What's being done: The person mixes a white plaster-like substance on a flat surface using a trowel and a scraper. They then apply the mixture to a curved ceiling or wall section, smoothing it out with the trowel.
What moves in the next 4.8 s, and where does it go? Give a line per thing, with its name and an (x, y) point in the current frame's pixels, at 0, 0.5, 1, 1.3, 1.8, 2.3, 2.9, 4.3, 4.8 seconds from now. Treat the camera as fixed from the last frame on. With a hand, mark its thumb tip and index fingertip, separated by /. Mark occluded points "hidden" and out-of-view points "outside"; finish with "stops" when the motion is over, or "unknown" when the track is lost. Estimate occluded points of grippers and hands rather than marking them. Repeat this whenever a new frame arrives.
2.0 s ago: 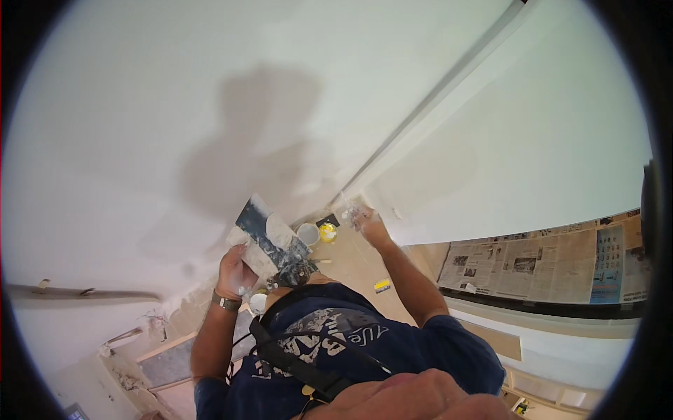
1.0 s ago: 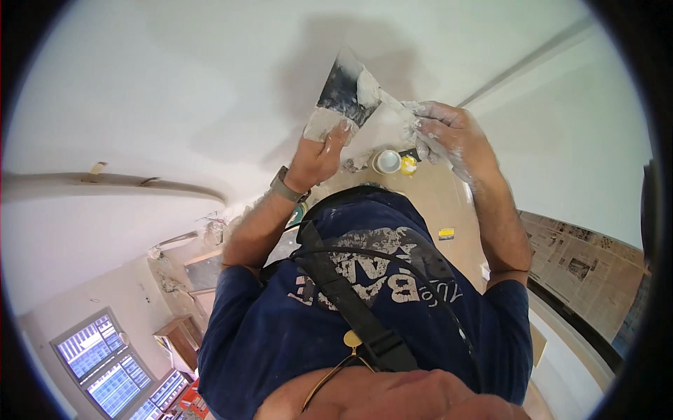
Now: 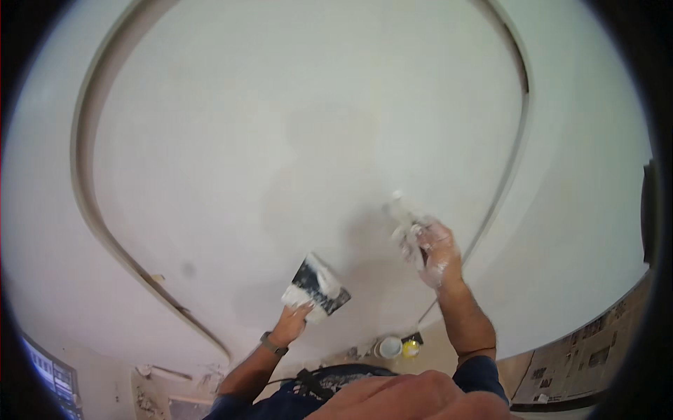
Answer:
wide steel scraper with plaster-caked grip: (316, 288) (316, 290) (315, 292) (317, 293) (315, 292) (306, 300) (311, 295) (333, 268) (349, 268)
narrow plaster-covered putty knife: (407, 217) (484, 50) (455, 6) hidden hidden hidden hidden (370, 270) (371, 272)
left hand: (303, 317)/(311, 307) (309, 305)/(310, 295) (309, 308)/(308, 298) (311, 308)/(310, 299) (310, 308)/(310, 297) (302, 314)/(299, 304) (304, 308)/(308, 303) (335, 287)/(339, 282) (350, 288)/(350, 272)
right hand: (420, 228)/(408, 211) (488, 63)/(491, 49) (455, 5)/outside (457, 0)/outside (443, 16)/(434, 15) (410, 1)/outside (456, 6)/(448, 3) (384, 273)/(375, 272) (381, 275)/(372, 274)

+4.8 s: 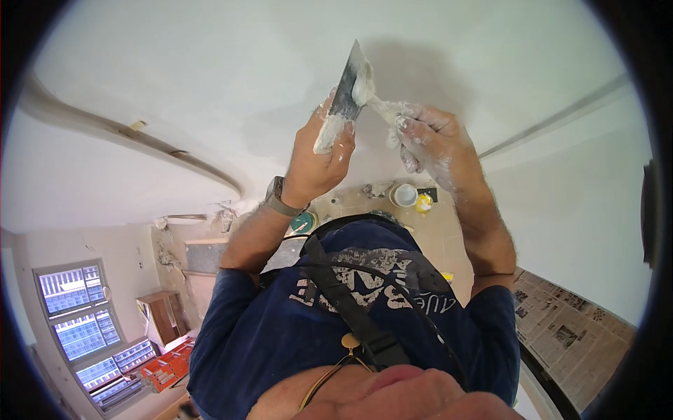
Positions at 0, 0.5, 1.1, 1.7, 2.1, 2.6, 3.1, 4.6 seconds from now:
wide steel scraper with plaster-caked grip: (345, 97) (344, 107) (336, 111) (347, 108) (337, 111) (338, 108) (341, 112) (390, 90)
narrow plaster-covered putty knife: (387, 111) (424, 73) hidden hidden hidden hidden hidden (461, 109)
left hand: (345, 133)/(346, 104) (342, 137)/(346, 140) (334, 139)/(339, 132) (345, 133)/(349, 133) (339, 136)/(344, 124) (336, 137)/(342, 129) (338, 139)/(341, 130) (394, 124)/(396, 107)
right hand: (407, 122)/(388, 114) (452, 95)/(431, 75) unknown

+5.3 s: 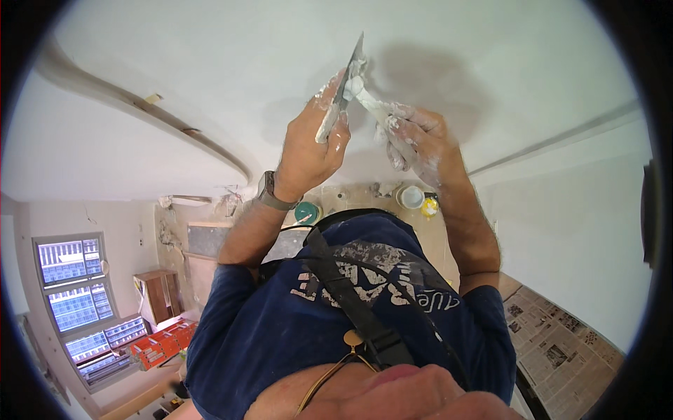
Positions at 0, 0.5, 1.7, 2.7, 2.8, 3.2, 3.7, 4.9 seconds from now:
wide steel scraper with plaster-caked grip: (342, 90) (306, 109) (306, 109) (309, 111) (309, 112) (317, 107) (302, 116) (348, 103)
narrow plaster-covered putty knife: (380, 110) hidden hidden hidden hidden hidden hidden (407, 123)
left hand: (341, 122)/(341, 101) (306, 139)/(309, 147) (305, 138)/(309, 127) unknown

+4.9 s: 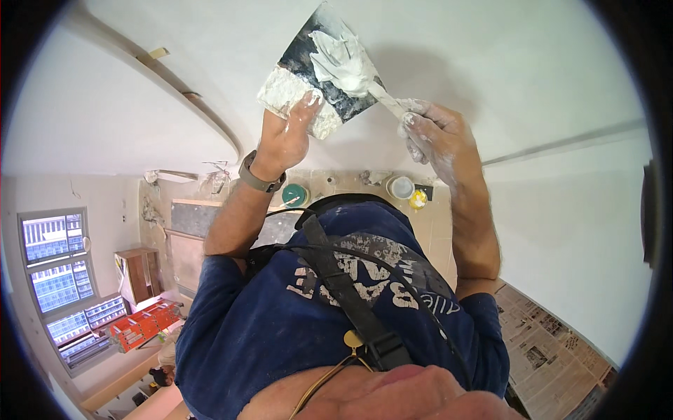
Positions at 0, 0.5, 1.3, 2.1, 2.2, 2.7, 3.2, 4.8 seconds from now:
wide steel scraper with plaster-caked grip: (321, 73) (349, 95) (314, 87) (316, 90) (326, 88) (316, 93) stops
left hand: (303, 110)/(308, 90) (336, 121)/(341, 90) (301, 108)/(306, 99) (303, 111)/(309, 108) (313, 107)/(319, 103) (305, 112)/(311, 106) (307, 111)/(311, 104) (306, 114)/(312, 113)

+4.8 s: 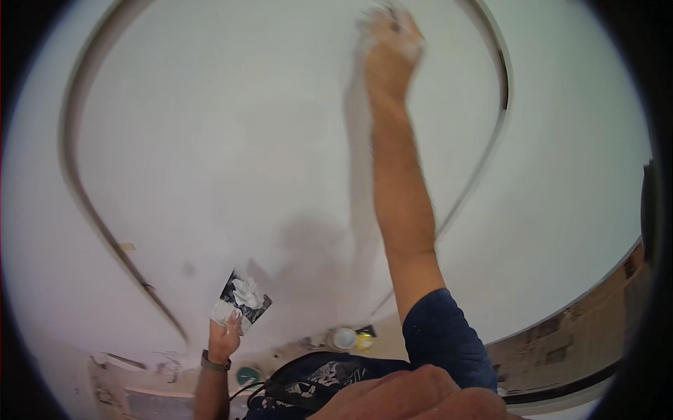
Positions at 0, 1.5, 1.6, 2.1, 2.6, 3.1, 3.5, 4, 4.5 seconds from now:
wide steel scraper with plaster-caked grip: (241, 298) (266, 318) (265, 315) (256, 315) stops
narrow plaster-covered putty knife: (391, 15) hidden hidden outside hidden hidden hidden outside outside
left hand: (235, 316)/(239, 313) (257, 337)/(262, 310) (256, 333)/(260, 307) (251, 325)/(254, 303) stops
right hand: (380, 15)/(380, 3) outside outside outside unknown

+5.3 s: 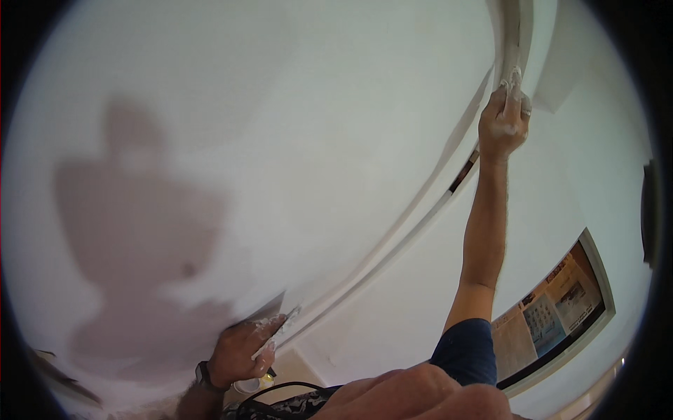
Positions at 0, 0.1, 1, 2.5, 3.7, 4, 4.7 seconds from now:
wide steel scraper with plaster-caked grip: (278, 331) (278, 330) (276, 334) (276, 332) (251, 325) stops
narrow plaster-covered putty knife: (515, 73) (519, 57) hidden hidden (487, 125) (492, 111) (486, 130)
left hand: (268, 345)/(280, 318) (268, 345)/(280, 318) (270, 346)/(280, 319) (266, 346)/(277, 318) (234, 345)/(236, 332) (235, 347)/(234, 323) (236, 347)/(235, 325)
right hand: (507, 85)/(514, 67) (507, 76)/(516, 59) (503, 79)/(509, 63) (475, 156)/(485, 146) (487, 131)/(485, 127) (492, 118)/(490, 114) (474, 138)/(481, 126)

